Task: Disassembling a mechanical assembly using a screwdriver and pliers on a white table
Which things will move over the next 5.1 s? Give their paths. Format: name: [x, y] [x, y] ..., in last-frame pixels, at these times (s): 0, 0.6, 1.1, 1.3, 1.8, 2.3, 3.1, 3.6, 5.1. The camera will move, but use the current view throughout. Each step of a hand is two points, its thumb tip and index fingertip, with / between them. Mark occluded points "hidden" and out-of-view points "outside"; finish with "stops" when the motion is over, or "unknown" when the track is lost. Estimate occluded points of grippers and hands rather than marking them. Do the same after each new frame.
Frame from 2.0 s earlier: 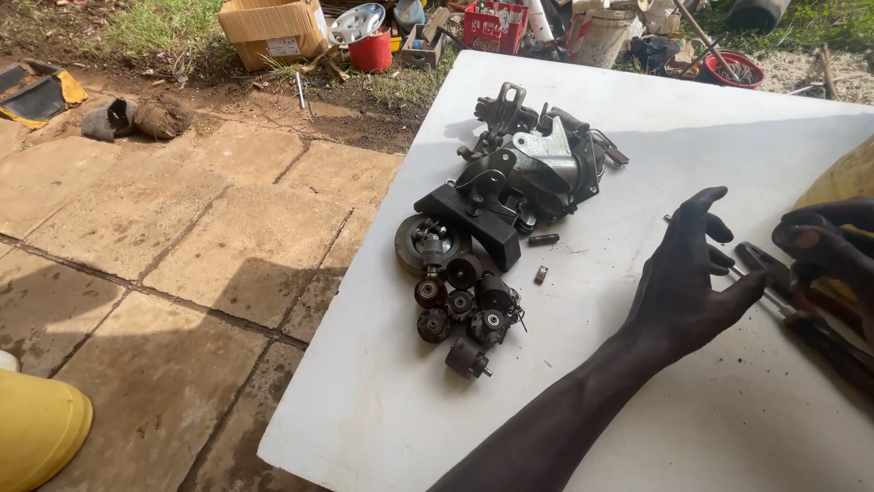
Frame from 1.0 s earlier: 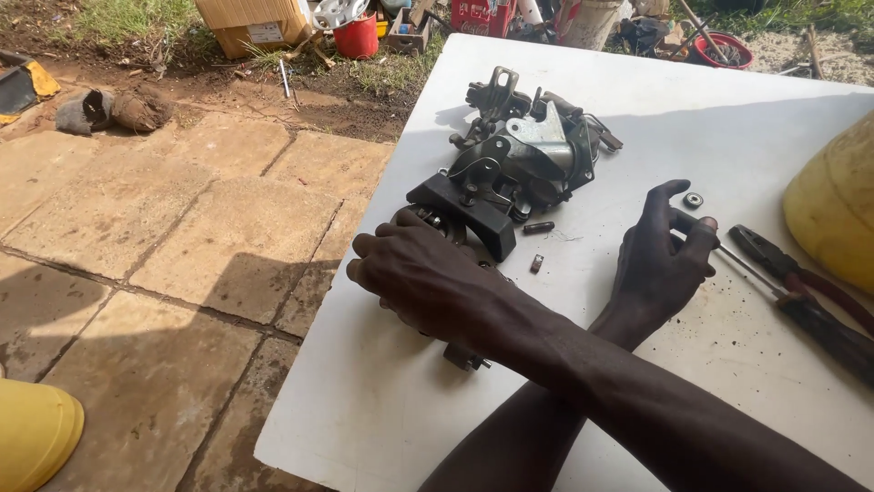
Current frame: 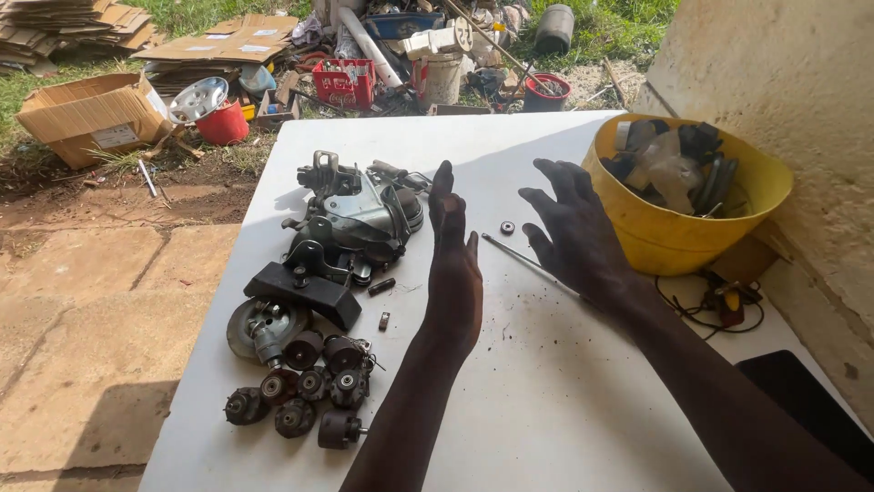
green and black switch block: [698, 141] [698, 141] [718, 131] [675, 149] [527, 255] [532, 260] [537, 258] [544, 262] [533, 267]
left hand: [447, 192]/[445, 163] [459, 229]/[488, 226] [459, 227]/[491, 232] [481, 238]/[503, 240] [527, 257]/[540, 262] [550, 274]/[540, 247] [541, 284]/[546, 237] [538, 284]/[539, 244] [553, 279]/[545, 272]
right hand: [527, 228]/[522, 193] [721, 148]/[714, 129] [723, 145]/[730, 133] [688, 177]/[692, 152] [541, 280]/[546, 258] [544, 290]/[552, 239] [546, 291]/[555, 255] [551, 288]/[564, 248] [553, 281]/[552, 256]

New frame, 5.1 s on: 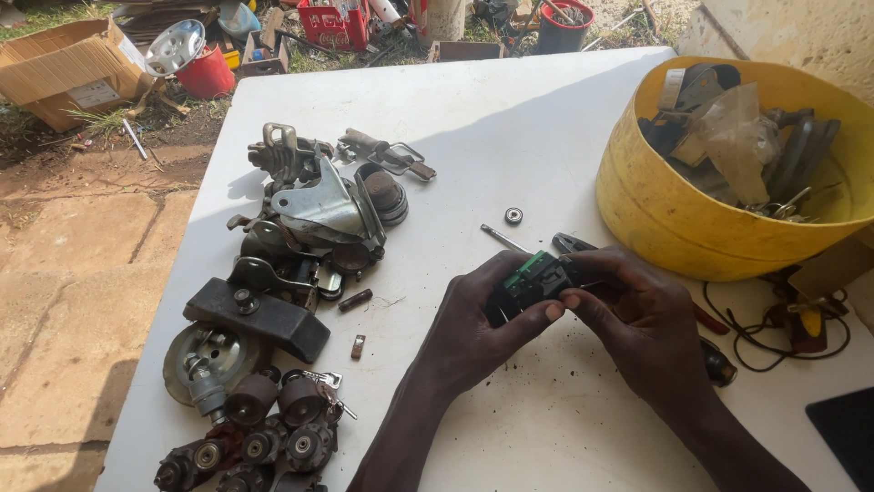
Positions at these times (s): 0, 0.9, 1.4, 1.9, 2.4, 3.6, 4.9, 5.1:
green and black switch block: [535, 283] [540, 282] [537, 282] [535, 286] [530, 281] [493, 255] [525, 279] [530, 284]
left hand: [562, 304]/[552, 288] [562, 309]/[552, 270] [559, 311]/[550, 274] [552, 302]/[549, 283] [541, 294]/[540, 277] [508, 271]/[506, 257] [539, 292]/[531, 282] [543, 297]/[536, 290]
right hand: [561, 297]/[560, 261] [582, 285]/[559, 254] [580, 287]/[560, 256] [575, 291]/[556, 254] [574, 293]/[557, 257] [517, 347]/[516, 346] [543, 316]/[557, 244] [542, 312]/[563, 230]

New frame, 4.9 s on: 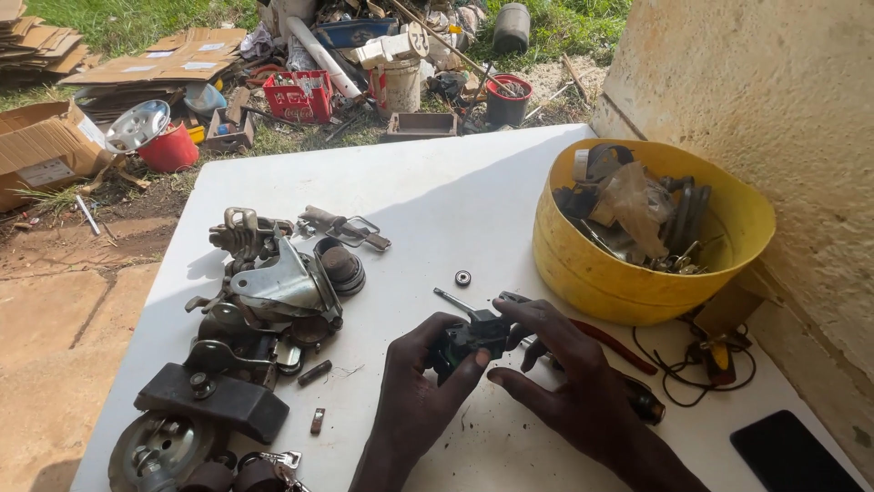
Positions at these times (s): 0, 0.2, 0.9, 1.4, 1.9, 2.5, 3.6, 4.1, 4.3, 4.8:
green and black switch block: [471, 340] [476, 345] [492, 341] [493, 343] [495, 348] [491, 331] [668, 180] [654, 182] stops
translucent plastic bag of small parts: [634, 205] [634, 205] [634, 205] [634, 205] [634, 205] [634, 205] [634, 205] [661, 154] [689, 113] [496, 309]
left hand: [484, 351]/[477, 343] [489, 356]/[483, 350] [492, 370]/[494, 309] [499, 366]/[497, 313] [495, 365]/[497, 323] [492, 358]/[478, 331] [472, 342]/[460, 279] [472, 343]/[465, 284] [469, 345]/[467, 290] [485, 368]/[491, 335]
right hand: [491, 374]/[495, 306] [490, 369]/[500, 293] [501, 363]/[489, 306] [494, 367]/[495, 315] [493, 374]/[504, 329] [498, 364]/[512, 307] [676, 178]/[694, 138] [702, 131]/[722, 149] [732, 76]/[722, 93] [539, 278]/[524, 292]

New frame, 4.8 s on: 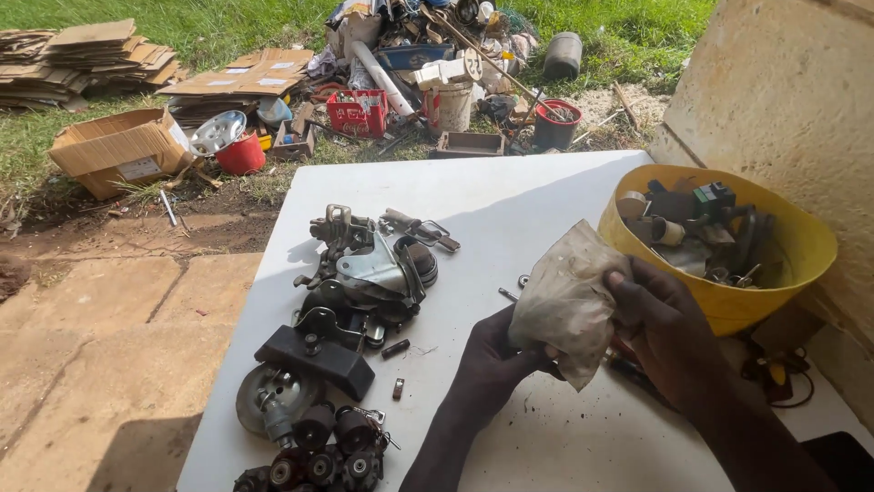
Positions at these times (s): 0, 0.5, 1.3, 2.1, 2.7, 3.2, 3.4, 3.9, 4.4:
translucent plastic bag of small parts: [569, 301] [565, 302] [575, 301] [573, 300] [577, 291] [551, 299] [549, 305] [547, 303] [559, 314]
left hand: [556, 351]/[561, 324] [554, 342]/[541, 323] [537, 322]/[547, 313] [528, 328]/[533, 306] [526, 320]/[523, 295] [519, 310]/[506, 282] [540, 313]/[534, 327] [550, 323]/[556, 326] [554, 329]/[569, 334]
right hand: [609, 277]/[594, 290] [594, 314]/[585, 266] [592, 312]/[586, 263] [624, 298]/[605, 276] [649, 290]/[624, 279] [601, 316]/[609, 309] [576, 336]/[587, 330] [556, 357]/[562, 353] [552, 352]/[570, 330]

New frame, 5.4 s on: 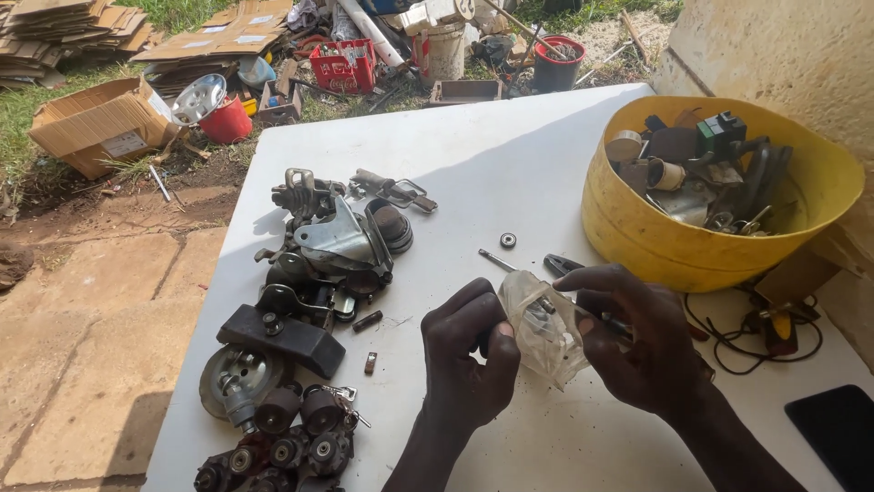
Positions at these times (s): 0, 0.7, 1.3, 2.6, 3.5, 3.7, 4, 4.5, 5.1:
translucent plastic bag of small parts: [544, 325] [559, 326] [537, 309] [524, 316] [518, 313] [517, 316] [516, 321] [516, 317] [507, 308]
left hand: [505, 326]/[491, 354] [522, 331]/[515, 348] [550, 370]/[519, 252] [518, 319]/[491, 271] [529, 321]/[502, 253] [527, 322]/[508, 255] [544, 340]/[511, 256] [515, 322]/[504, 267] [513, 316]/[494, 257]
right hand: [584, 320]/[565, 289] [560, 348]/[555, 317] [567, 314]/[541, 272] [561, 313]/[565, 275] [553, 320]/[553, 265] [554, 324]/[550, 273] [551, 334]/[531, 289] [548, 329]/[549, 271] [531, 324]/[546, 233]

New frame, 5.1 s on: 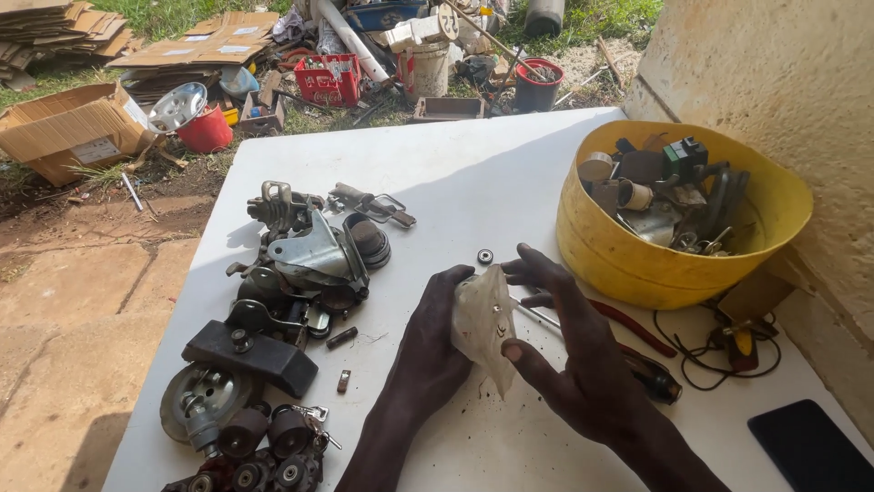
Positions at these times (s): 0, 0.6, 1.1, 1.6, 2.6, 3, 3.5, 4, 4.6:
translucent plastic bag of small parts: [483, 324] [512, 312] [515, 309] [525, 313] [771, 342] [757, 335] stops
left hand: [489, 332]/[470, 273] [507, 336]/[487, 295] [505, 332]/[496, 288] [505, 326]/[509, 284] [540, 332]/[555, 301] [481, 298]/[496, 298] [483, 301]/[498, 296] [485, 308]/[499, 298] [495, 319]/[507, 323]
right hand: [504, 341]/[519, 250] [528, 336]/[508, 327] [495, 339]/[510, 259] [524, 315]/[524, 321] [835, 332]/[860, 236] [702, 234]/[697, 242] [664, 235]/[696, 242] [650, 205]/[653, 224] [649, 221]/[615, 219]

